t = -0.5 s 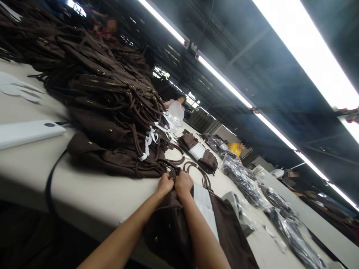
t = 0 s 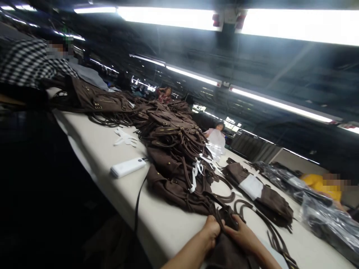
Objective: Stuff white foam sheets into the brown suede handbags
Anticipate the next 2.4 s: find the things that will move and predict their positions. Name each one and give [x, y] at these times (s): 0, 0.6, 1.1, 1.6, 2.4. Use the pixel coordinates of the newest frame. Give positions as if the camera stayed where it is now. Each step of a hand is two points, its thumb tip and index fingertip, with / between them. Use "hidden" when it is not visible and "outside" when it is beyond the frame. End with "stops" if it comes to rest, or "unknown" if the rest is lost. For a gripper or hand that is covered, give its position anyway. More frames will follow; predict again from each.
brown suede handbag with white foam band: [252, 253] [262, 265] outside outside outside
left hand: [230, 216]/[230, 220] [227, 220]/[224, 219] [217, 240]/[216, 243] [221, 250]/[215, 248] outside/[213, 253]

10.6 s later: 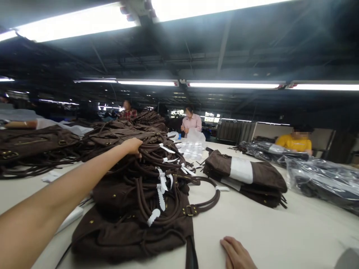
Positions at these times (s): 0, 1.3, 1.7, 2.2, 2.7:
brown suede handbag with brass buckles: [115, 142] outside outside outside outside

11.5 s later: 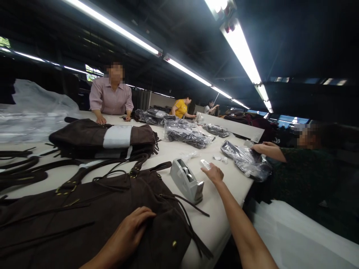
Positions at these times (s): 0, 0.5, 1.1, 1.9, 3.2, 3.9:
small clear plastic packet with white contents: [205, 164] [133, 190] [113, 184] [113, 187] [108, 189] [130, 205]
left hand: [148, 223]/[158, 221] [125, 188]/[139, 186] [102, 185]/[101, 182] [104, 183]/[104, 180] [105, 180]/[110, 182] [128, 187]/[135, 203]
right hand: [202, 168]/[208, 167] [133, 199]/[138, 180] [132, 177]/[136, 162] [126, 189]/[132, 186] [54, 168]/[53, 164] [126, 227]/[128, 189]

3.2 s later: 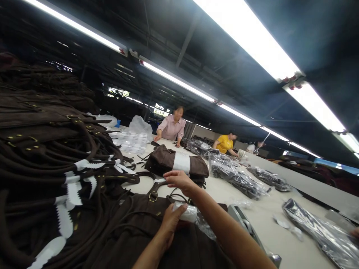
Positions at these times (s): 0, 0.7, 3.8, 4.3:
brown suede handbag with brass buckles: [160, 239] [160, 239] outside outside
small clear plastic packet with white contents: [187, 213] [223, 244] [313, 268] [313, 268]
left hand: [187, 203]/[184, 206] [213, 220]/[212, 240] unknown
right hand: [165, 181]/[164, 178] [214, 267]/[213, 223] outside outside/[233, 266]

